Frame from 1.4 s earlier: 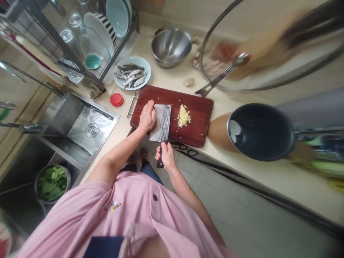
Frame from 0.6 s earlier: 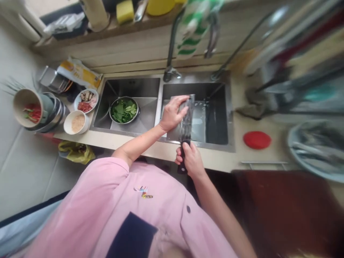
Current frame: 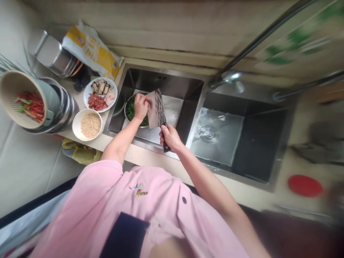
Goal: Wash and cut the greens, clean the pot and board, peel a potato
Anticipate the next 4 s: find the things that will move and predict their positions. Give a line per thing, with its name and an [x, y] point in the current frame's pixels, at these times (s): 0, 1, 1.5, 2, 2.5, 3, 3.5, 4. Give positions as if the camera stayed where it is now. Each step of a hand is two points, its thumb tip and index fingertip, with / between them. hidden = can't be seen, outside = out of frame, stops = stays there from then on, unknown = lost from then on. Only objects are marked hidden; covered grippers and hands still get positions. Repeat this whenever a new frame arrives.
steel cleaver with black handle: [156, 110] [166, 109] [220, 124] [218, 127] [331, 148] outside outside outside
left hand: [144, 101]/[148, 102] [158, 102]/[153, 96] [143, 104]/[142, 102] [169, 118]/[169, 119] [210, 130]/[209, 132] unknown
right hand: [159, 123]/[164, 128] [167, 125]/[173, 131] [214, 142]/[216, 150] [211, 136]/[218, 137] [286, 183]/[293, 178] outside outside outside

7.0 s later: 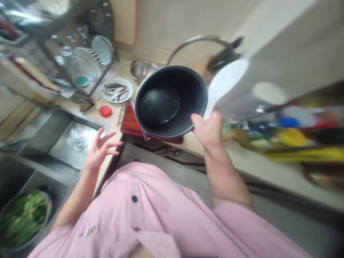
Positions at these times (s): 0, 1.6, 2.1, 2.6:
gold pot with black interior: [171, 102] [18, 203] [41, 171] [67, 142]
white rice paddle: [223, 82] [104, 149] hidden hidden
left hand: [110, 144]/[105, 129] [35, 224]/[23, 225] [51, 188]/[38, 189] [65, 160]/[52, 155]
right hand: [181, 112]/[183, 105] [98, 149]/[97, 147] [93, 148]/[91, 147] [95, 130]/[95, 130]

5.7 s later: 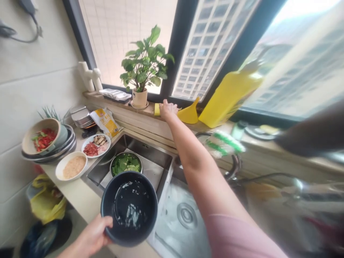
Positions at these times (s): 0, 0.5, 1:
yellow and green sponge: [158, 110] [167, 109] [171, 198]
right hand: [160, 104]/[164, 102] [169, 116]/[171, 110] [171, 183]/[171, 186]

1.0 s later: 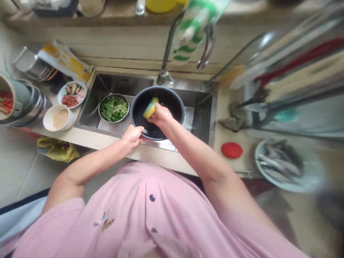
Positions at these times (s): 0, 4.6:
gold pot with black interior: [157, 113] [179, 122]
left hand: [147, 132]/[147, 124] [161, 138]/[162, 127]
right hand: [152, 101]/[152, 104] [171, 118]/[169, 119]

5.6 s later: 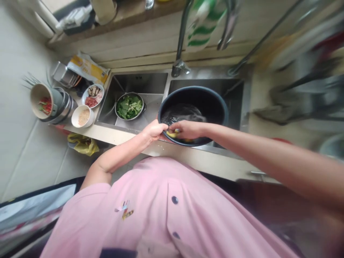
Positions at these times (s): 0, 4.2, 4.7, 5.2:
gold pot with black interior: [193, 116] [194, 122] stops
yellow and green sponge: [172, 133] hidden hidden [180, 105]
left hand: [169, 131]/[173, 121] [183, 129]/[176, 119] [182, 130]/[178, 119] [184, 126]/[176, 115]

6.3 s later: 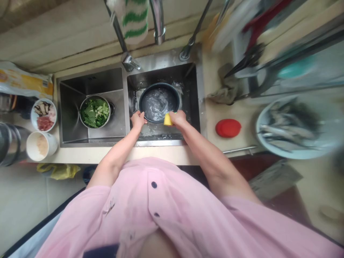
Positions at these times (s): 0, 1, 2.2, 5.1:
gold pot with black interior: [160, 103] [164, 110] [155, 116] [147, 139]
yellow and green sponge: [168, 119] [186, 113] hidden hidden
left hand: [145, 112]/[146, 112] [156, 106]/[153, 114] [147, 140]/[146, 145] [126, 132]/[130, 128]
right hand: [168, 113]/[171, 113] [182, 111]/[186, 109] [174, 113]/[175, 109] [133, 147]/[135, 146]

